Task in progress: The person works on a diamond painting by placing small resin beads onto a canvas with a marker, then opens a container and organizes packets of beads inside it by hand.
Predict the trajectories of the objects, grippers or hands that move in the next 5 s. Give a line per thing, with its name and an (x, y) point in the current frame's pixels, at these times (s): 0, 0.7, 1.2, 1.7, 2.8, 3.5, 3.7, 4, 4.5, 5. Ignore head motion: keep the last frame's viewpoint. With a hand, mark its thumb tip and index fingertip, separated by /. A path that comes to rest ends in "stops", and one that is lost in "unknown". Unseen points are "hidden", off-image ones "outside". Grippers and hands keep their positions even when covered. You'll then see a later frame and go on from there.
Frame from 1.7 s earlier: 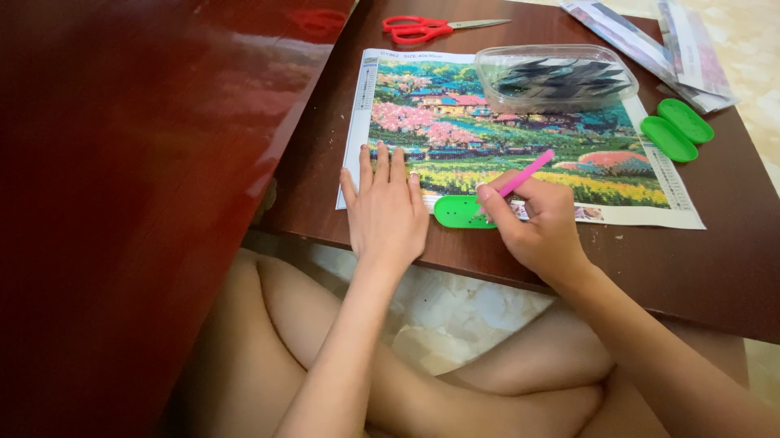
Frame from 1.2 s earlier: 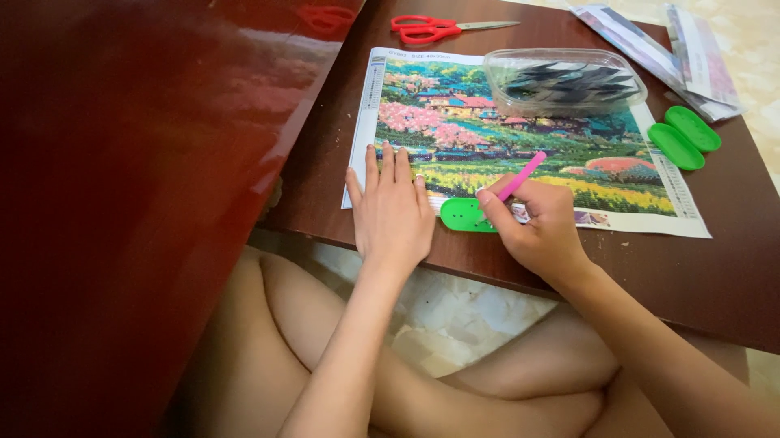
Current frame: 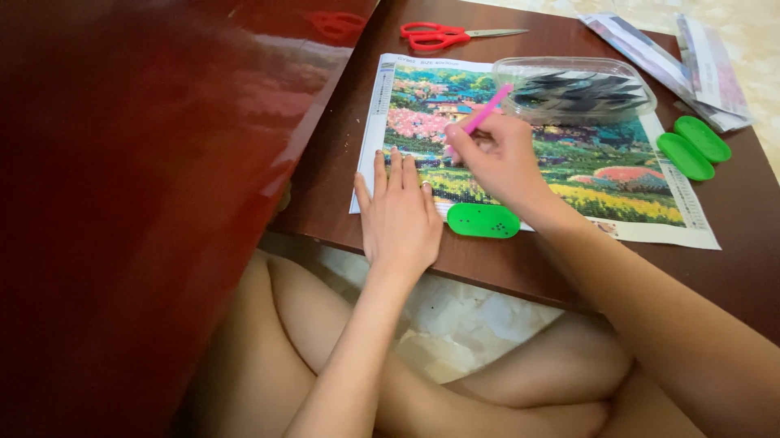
pink diamond painting pen: (479, 119) (459, 122) (458, 122) (455, 125) (607, 190) (605, 194) (605, 194) (573, 193) (543, 198) (546, 178)
left hand: (425, 186)/(409, 160) (425, 186)/(408, 157) (425, 186)/(407, 158) (425, 185)/(408, 157) (444, 187)/(431, 163) stops
right hand: (448, 132)/(442, 142) (439, 136)/(437, 144) (437, 136)/(433, 143) (437, 135)/(434, 145) (569, 184)/(560, 192) (566, 188)/(559, 195) (566, 188)/(559, 193) (533, 196)/(530, 199) (517, 201)/(513, 212) (514, 185)/(512, 196)

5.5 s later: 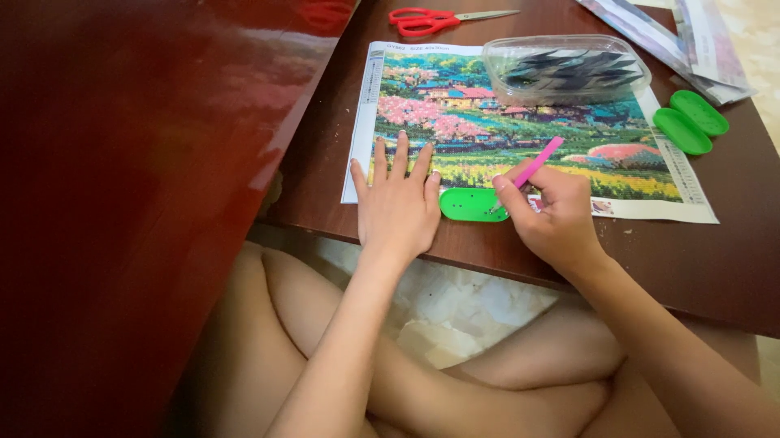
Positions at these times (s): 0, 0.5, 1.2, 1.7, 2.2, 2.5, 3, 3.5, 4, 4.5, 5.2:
pink diamond painting pen: (526, 174) (535, 168) (463, 102) (455, 104) (573, 117) (615, 169) (629, 168) (628, 168) (628, 169) (558, 175) (537, 179)
right hand: (500, 182)/(500, 197) (507, 173)/(501, 186) (438, 112)/(435, 122) (435, 118)/(434, 123) (543, 117)/(535, 128) (580, 164)/(572, 178) (592, 164)/(586, 172) (593, 166)/(588, 175) (593, 166)/(588, 177) (524, 177)/(519, 185) (509, 182)/(505, 195)

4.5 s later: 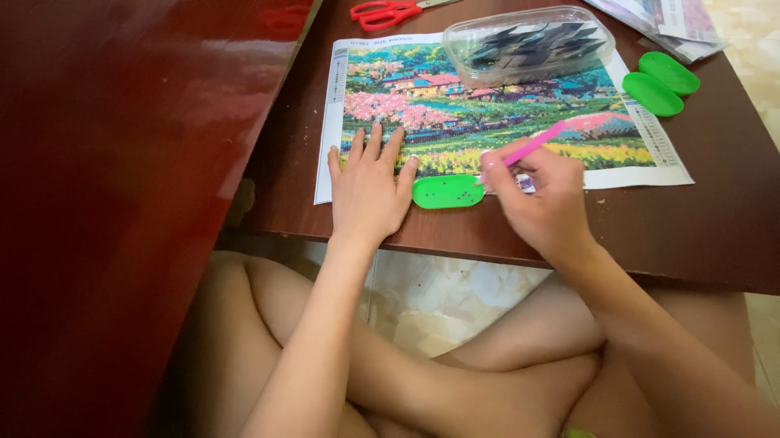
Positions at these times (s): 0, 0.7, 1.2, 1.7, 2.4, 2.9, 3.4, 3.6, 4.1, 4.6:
pink diamond painting pen: (519, 153) (499, 160) (492, 156) (495, 153) (422, 81) (417, 88) (519, 80) (575, 134) (598, 144) (598, 144)
right hand: (487, 159)/(483, 168) (473, 165)/(470, 179) (468, 164)/(467, 177) (467, 162)/(467, 176) (402, 95)/(404, 101) (400, 99)/(401, 108) (488, 86)/(485, 92) (541, 136)/(536, 149) (562, 144)/(559, 149) (562, 144)/(558, 153)

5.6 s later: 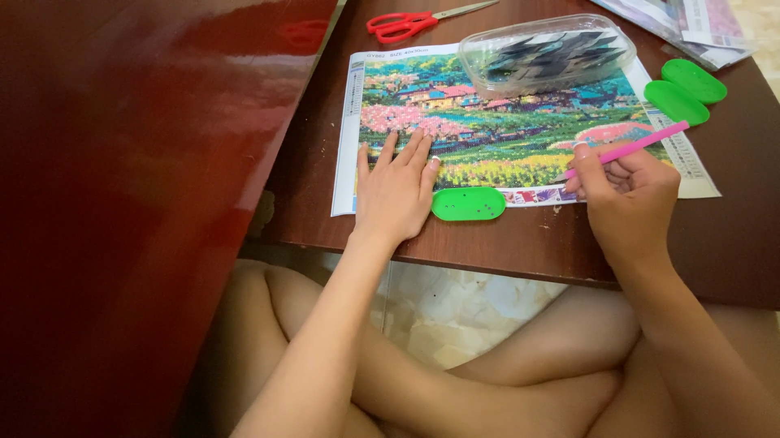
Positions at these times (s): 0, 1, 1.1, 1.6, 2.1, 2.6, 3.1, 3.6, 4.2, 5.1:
left hand: (434, 164)/(424, 137) (438, 165)/(431, 135) (438, 164)/(431, 136) (438, 165)/(424, 131) (438, 165)/(422, 134) (440, 165)/(422, 132) (434, 166)/(422, 135) (427, 165)/(418, 135) (411, 160)/(389, 129) (410, 162)/(378, 134)

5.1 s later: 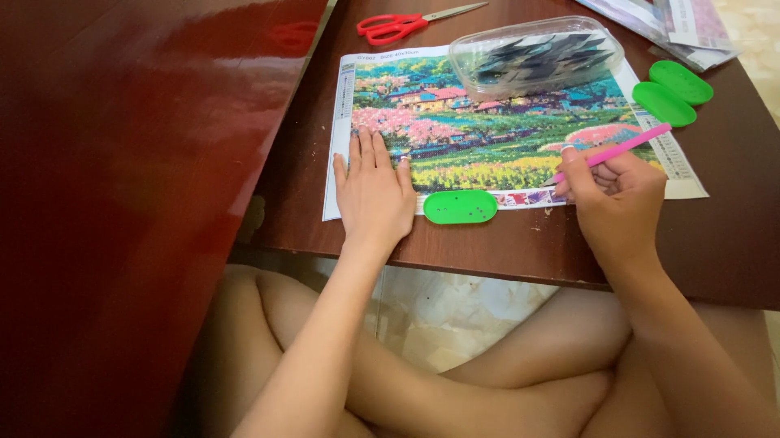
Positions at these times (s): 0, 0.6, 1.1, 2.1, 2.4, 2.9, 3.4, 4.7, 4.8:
left hand: (403, 164)/(371, 136) (405, 165)/(372, 143) (402, 166)/(367, 144) (410, 163)/(391, 145) (427, 165)/(418, 147) (435, 167)/(426, 138) (438, 170)/(431, 146) (417, 159)/(357, 140) (416, 158)/(356, 138)

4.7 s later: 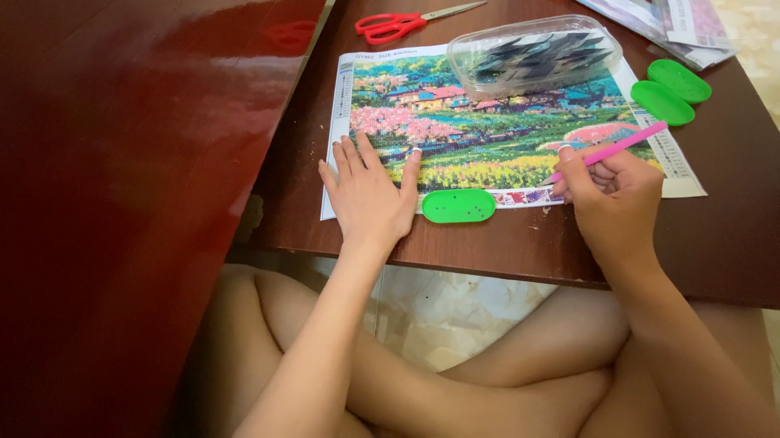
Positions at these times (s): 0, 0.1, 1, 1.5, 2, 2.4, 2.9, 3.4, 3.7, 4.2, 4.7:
pink diamond painting pen: (603, 153) (603, 153) (603, 153) (603, 152) (600, 150) (599, 149) (597, 151) (596, 149) (601, 149) (624, 157) (709, 180)
left hand: (415, 157)/(355, 138) (414, 157)/(354, 137) (418, 157)/(359, 136) (409, 153)/(354, 141) (391, 152)/(359, 135) (355, 184)/(344, 152) (353, 210)/(310, 167) (356, 209)/(303, 164) (363, 206)/(321, 161) (419, 194)/(389, 155) (494, 176)/(462, 139)
right hand: (567, 158)/(566, 170) (567, 158)/(565, 170) (567, 157)/(565, 169) (568, 157)/(566, 171) (567, 154)/(563, 165) (565, 153)/(565, 163) (563, 155)/(562, 163) (562, 154)/(559, 162) (567, 151)/(565, 162) (594, 145)/(587, 143) (668, 187)/(686, 154)

